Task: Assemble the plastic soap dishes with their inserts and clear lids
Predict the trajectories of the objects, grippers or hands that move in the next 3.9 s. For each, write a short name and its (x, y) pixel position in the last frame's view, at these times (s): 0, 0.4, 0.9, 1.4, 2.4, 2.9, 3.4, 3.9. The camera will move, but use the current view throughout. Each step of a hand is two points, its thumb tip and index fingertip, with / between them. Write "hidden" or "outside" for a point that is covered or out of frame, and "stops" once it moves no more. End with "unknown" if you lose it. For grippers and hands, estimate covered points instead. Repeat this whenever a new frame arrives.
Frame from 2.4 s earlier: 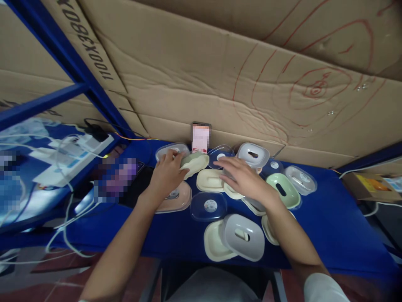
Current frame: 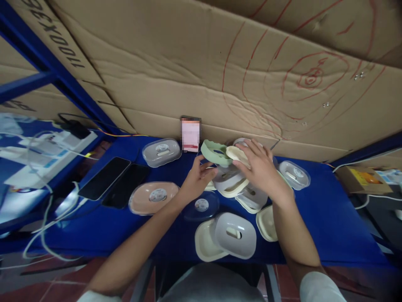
green soap dish insert: (215, 154) (177, 159) stops
gray soap dish insert with clear lid: (161, 152) (166, 151) (167, 154) (182, 151) (224, 144) (223, 147) (219, 154) (216, 154)
cream soap dish base: (238, 154) (248, 161) (248, 161) (248, 161) hidden hidden hidden hidden
cream soap dish base: hidden hidden hidden hidden hidden (238, 152) (250, 148) (250, 148)
gray soap dish insert: (229, 176) (221, 179) (220, 179) (219, 179) (230, 179) stops
gray soap dish insert: (234, 235) (234, 235) (234, 235) (234, 235) (234, 235) (234, 235) (234, 235) (236, 226)
left hand: (218, 171)/(216, 161) (175, 157)/(171, 144) (170, 164)/(164, 147) unknown
right hand: (232, 163)/(232, 148) (221, 172)/(214, 167) (214, 175)/(209, 170) (210, 172)/(205, 162) (228, 150)/(228, 137) (238, 141)/(236, 134) (253, 145)/(249, 127) (239, 251)/(227, 237)

